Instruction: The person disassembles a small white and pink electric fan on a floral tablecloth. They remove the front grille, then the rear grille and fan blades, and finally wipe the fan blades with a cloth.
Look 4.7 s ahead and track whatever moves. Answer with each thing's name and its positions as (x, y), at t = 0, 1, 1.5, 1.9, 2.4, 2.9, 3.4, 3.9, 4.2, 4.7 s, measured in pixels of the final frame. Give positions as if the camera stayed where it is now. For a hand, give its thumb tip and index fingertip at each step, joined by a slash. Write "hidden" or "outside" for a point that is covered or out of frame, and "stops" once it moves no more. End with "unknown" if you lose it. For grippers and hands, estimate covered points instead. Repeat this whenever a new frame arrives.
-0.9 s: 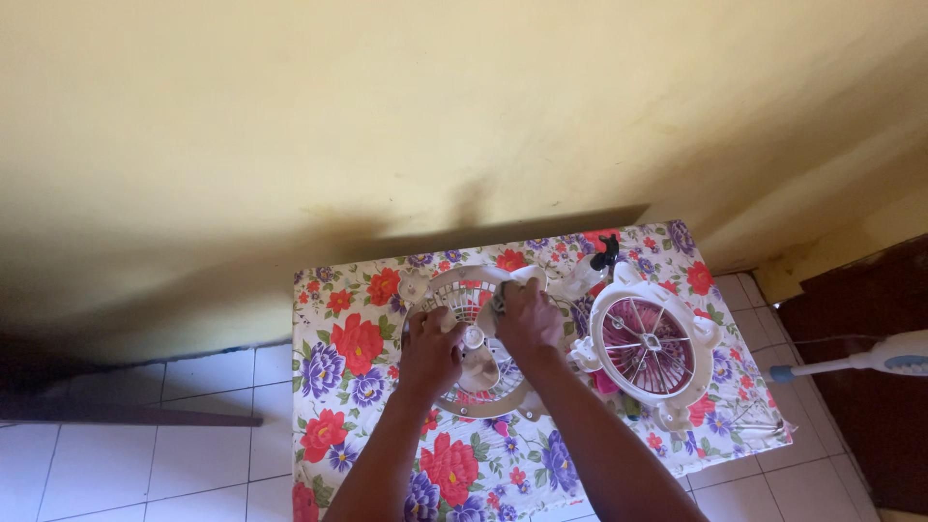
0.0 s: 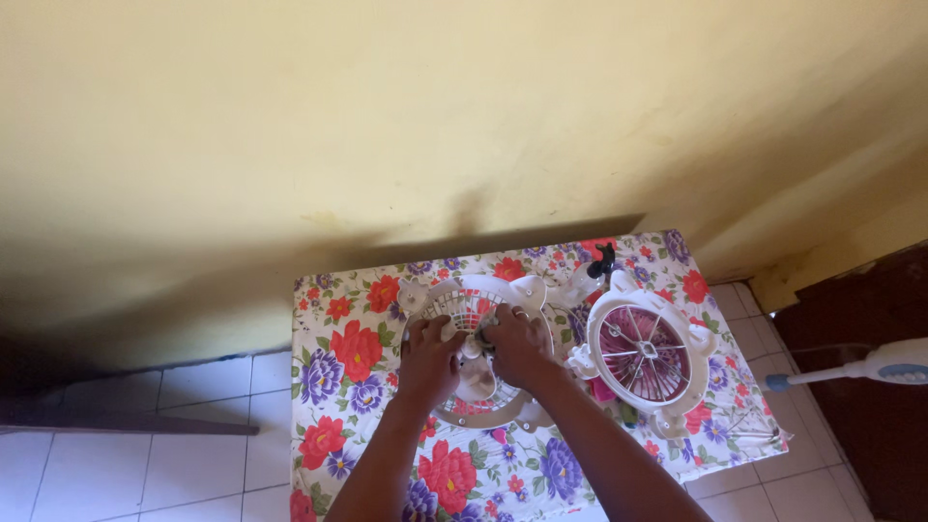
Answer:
grey-green cloth: (489, 331) (499, 321) (497, 332) (495, 314) (498, 307) (497, 344) (496, 320) (492, 315) (486, 329) (497, 337)
right hand: (499, 357)/(488, 341) (489, 352)/(494, 335) (499, 353)/(503, 338) (491, 345)/(499, 317) (499, 334)/(507, 324) (498, 370)/(515, 347) (498, 366)/(504, 341) (496, 345)/(498, 332) (505, 357)/(495, 345) (507, 353)/(512, 342)

